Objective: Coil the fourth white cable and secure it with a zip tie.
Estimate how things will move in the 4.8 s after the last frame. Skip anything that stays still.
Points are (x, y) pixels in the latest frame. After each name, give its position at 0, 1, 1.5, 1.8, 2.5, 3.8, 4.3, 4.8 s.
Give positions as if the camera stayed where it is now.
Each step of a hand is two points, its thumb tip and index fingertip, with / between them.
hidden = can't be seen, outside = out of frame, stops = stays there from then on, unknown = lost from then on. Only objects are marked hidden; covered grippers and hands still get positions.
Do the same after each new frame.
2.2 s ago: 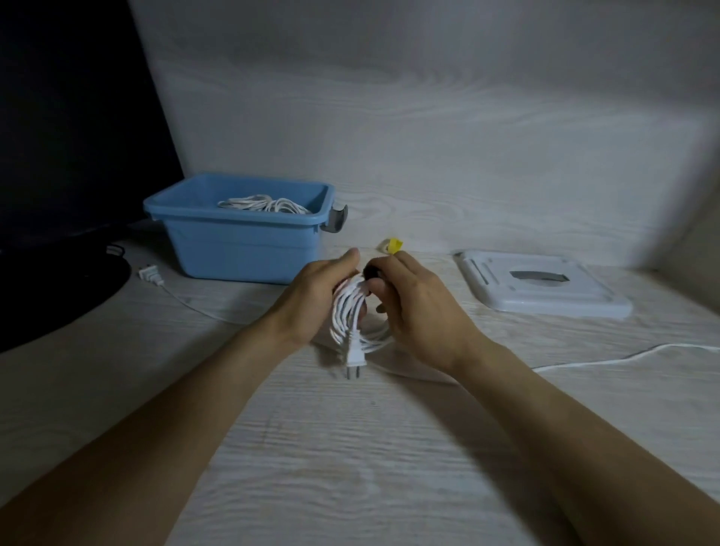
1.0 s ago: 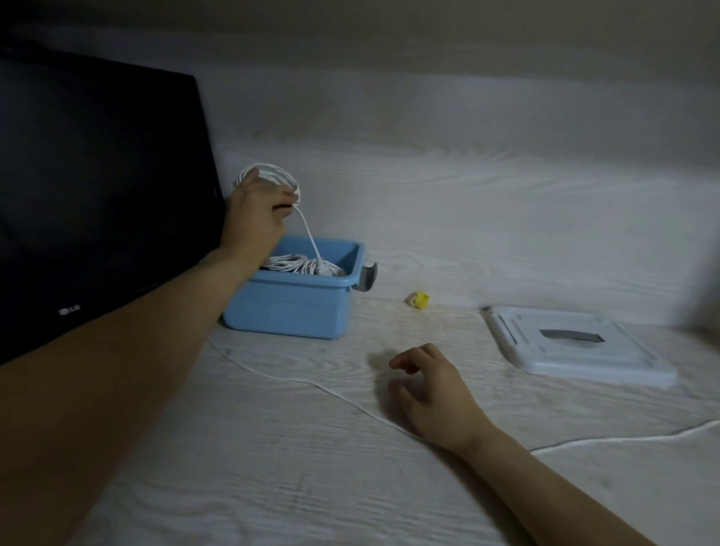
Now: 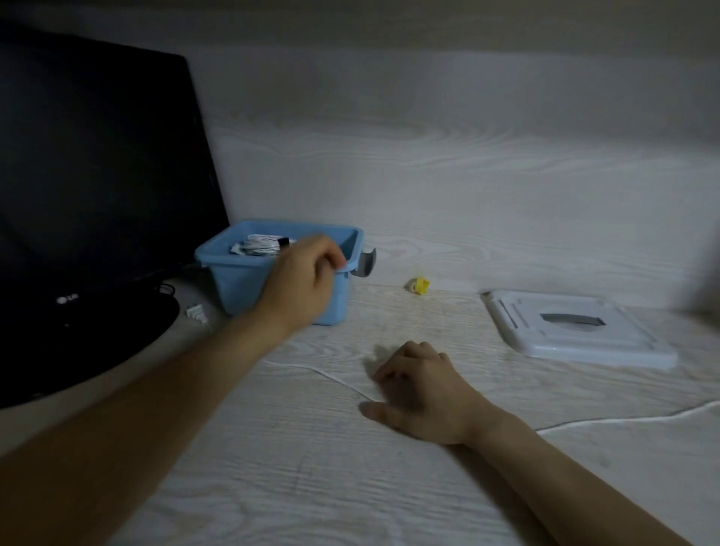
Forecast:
white extension cable: (377, 403) (437, 328) (523, 381) (443, 321) (426, 328) (428, 384) (407, 319) (403, 309)
left hand: (320, 260)/(337, 265) (336, 313)/(332, 338) (413, 291)/(391, 314) (398, 276)/(410, 294) (382, 259)/(406, 261) (425, 338)/(428, 353) (366, 295)/(371, 304) (382, 290)/(385, 303)
right hand: (363, 404)/(377, 384) (449, 332)/(462, 296) (435, 311)/(438, 303) (423, 315)/(440, 275) (430, 347)/(426, 348) (427, 325)/(425, 357) (442, 324)/(450, 342) (500, 308)/(494, 319)

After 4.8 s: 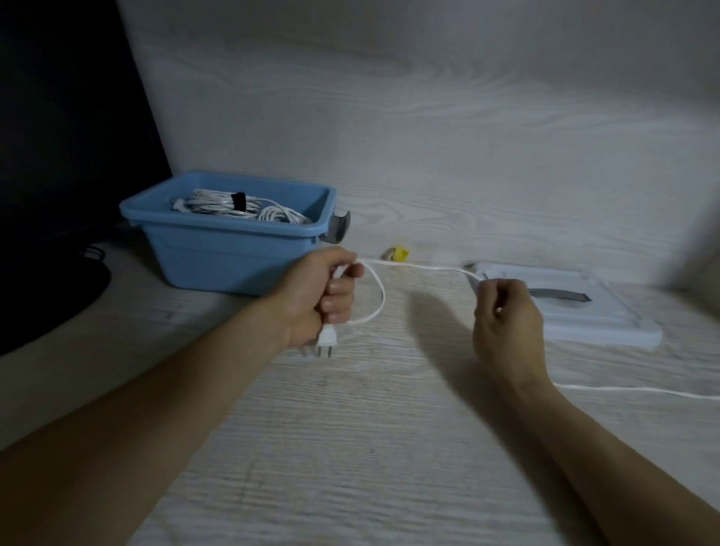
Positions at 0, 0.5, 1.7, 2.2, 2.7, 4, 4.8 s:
white extension cable: (380, 281) (379, 329) (382, 313) (386, 337) (359, 249) (390, 313) (350, 259)
left hand: (356, 259)/(359, 275) (386, 320)/(377, 340) (389, 301)/(398, 330) (406, 298)/(383, 329) (309, 204)/(309, 233) (396, 294)/(371, 310) (351, 232)/(367, 222)
right hand: (490, 282)/(481, 295) (521, 277)/(511, 285) (407, 306)/(432, 297) (410, 312)/(400, 324) (422, 303)/(418, 296) (414, 302)/(426, 307) (363, 360)/(352, 349)

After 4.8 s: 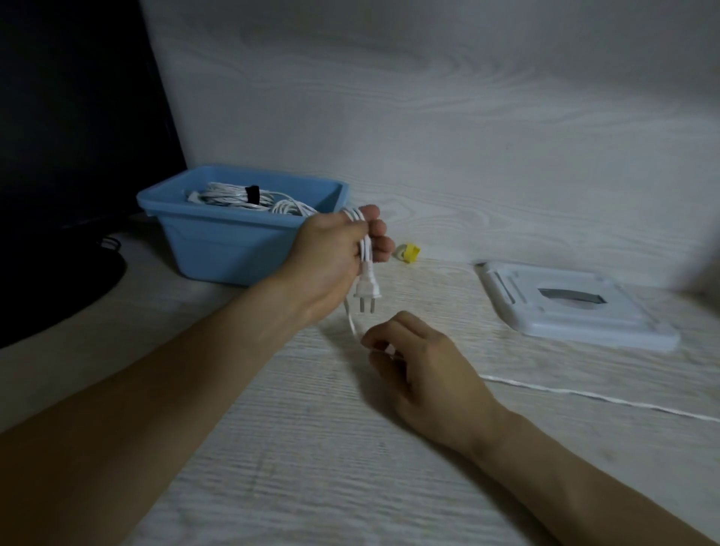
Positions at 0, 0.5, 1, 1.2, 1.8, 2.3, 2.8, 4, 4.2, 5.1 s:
white extension cable: (363, 253) (392, 309) (403, 302) (381, 250) (367, 253) (388, 326) (395, 304) (370, 245) (393, 255) (384, 291)
left hand: (365, 226)/(381, 216) (411, 290)/(406, 320) (411, 267)/(374, 285) (371, 207)/(328, 225) (372, 226)/(387, 227) (421, 275)/(400, 333) (417, 264)/(366, 284) (371, 216)/(381, 216) (394, 272)/(410, 270) (398, 246)/(369, 273)
right hand: (374, 354)/(363, 343) (407, 309)/(433, 305) (442, 287)/(439, 292) (464, 279)/(466, 282) (384, 354)/(359, 322) (405, 317)/(408, 311) (430, 296)/(427, 289) (386, 336)/(380, 327) (380, 344)/(368, 325) (437, 296)/(446, 292)

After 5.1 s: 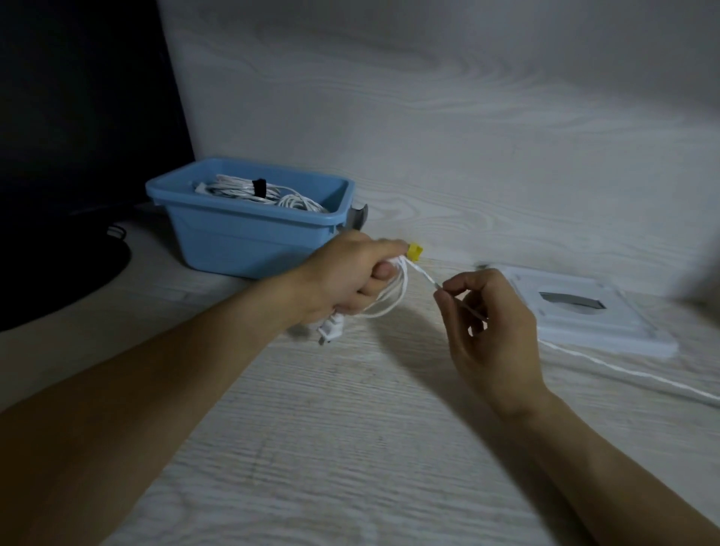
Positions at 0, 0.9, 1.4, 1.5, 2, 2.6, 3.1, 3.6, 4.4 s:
white extension cable: (388, 287) (371, 313) (361, 241) (353, 242) (357, 237) (379, 279) (385, 265) (373, 328) (359, 257)
left hand: (403, 243)/(374, 269) (385, 284)/(364, 296) (349, 199)/(339, 213) (341, 202)/(334, 217) (338, 194)/(353, 211) (393, 250)/(401, 266) (389, 267)/(403, 274) (408, 292)/(381, 319) (364, 220)/(378, 227)
right hand: (440, 294)/(449, 291) (509, 276)/(490, 289) (452, 281)/(435, 311) (436, 291)/(430, 308) (403, 323)/(390, 320) (381, 374)/(351, 330) (395, 327)/(388, 325) (414, 303)/(429, 323) (387, 373)/(347, 331)

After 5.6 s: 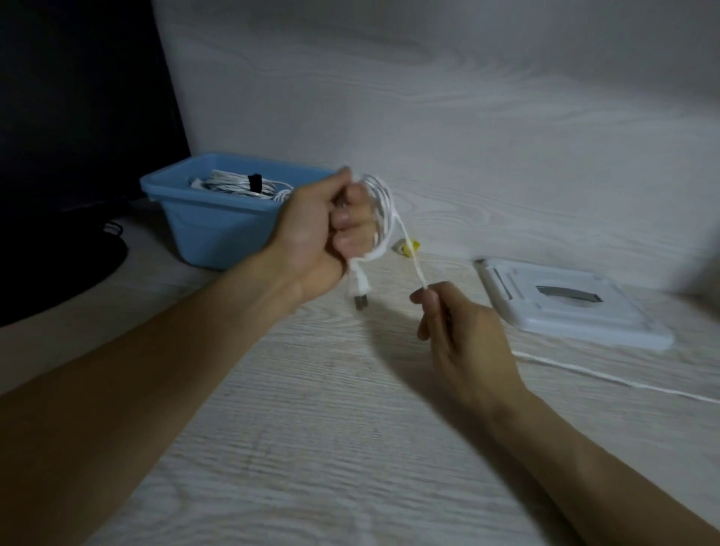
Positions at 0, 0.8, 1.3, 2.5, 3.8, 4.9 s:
white extension cable: (377, 220) (378, 321) (394, 293) (351, 225) (380, 317) (364, 246)
left hand: (355, 170)/(355, 196) (418, 281)/(394, 326) (408, 238)/(383, 283) (344, 186)/(356, 205) (418, 298)/(403, 331) (330, 205)/(357, 229)
right hand: (426, 289)/(414, 301) (405, 303)/(414, 311) (441, 280)/(434, 286) (375, 348)/(361, 333) (415, 297)/(430, 304) (347, 364)/(352, 364)

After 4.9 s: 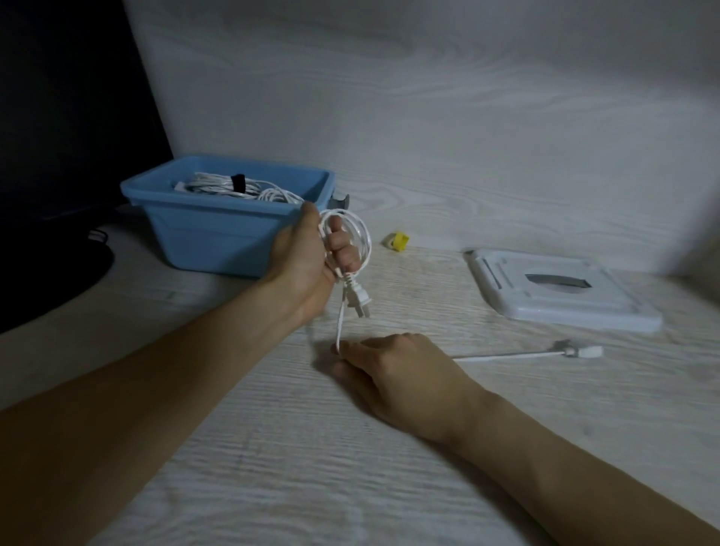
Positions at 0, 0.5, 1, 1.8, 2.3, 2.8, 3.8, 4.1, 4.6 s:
white extension cable: (349, 242) (371, 303) (371, 293) (347, 234) (369, 316) (366, 299) (348, 299) (356, 304) (363, 298)
yellow cable tie: (398, 241) (398, 241) (398, 241) (398, 241) (398, 241) (398, 241) (403, 236) (391, 249) (396, 308)
left hand: (313, 202)/(340, 225) (412, 247)/(382, 329) (397, 243)/(349, 268) (353, 200)/(359, 212) (415, 271)/(375, 341) (376, 254)/(349, 283) (345, 258)/(327, 286) (352, 261)/(337, 292) (391, 292)/(381, 317)
right hand: (335, 360)/(342, 360) (387, 300)/(410, 304) (413, 280)/(406, 308) (358, 336)/(350, 330) (381, 310)/(397, 308) (397, 292)/(390, 267) (402, 237)/(406, 239) (397, 229)/(388, 256) (399, 280)/(387, 305)

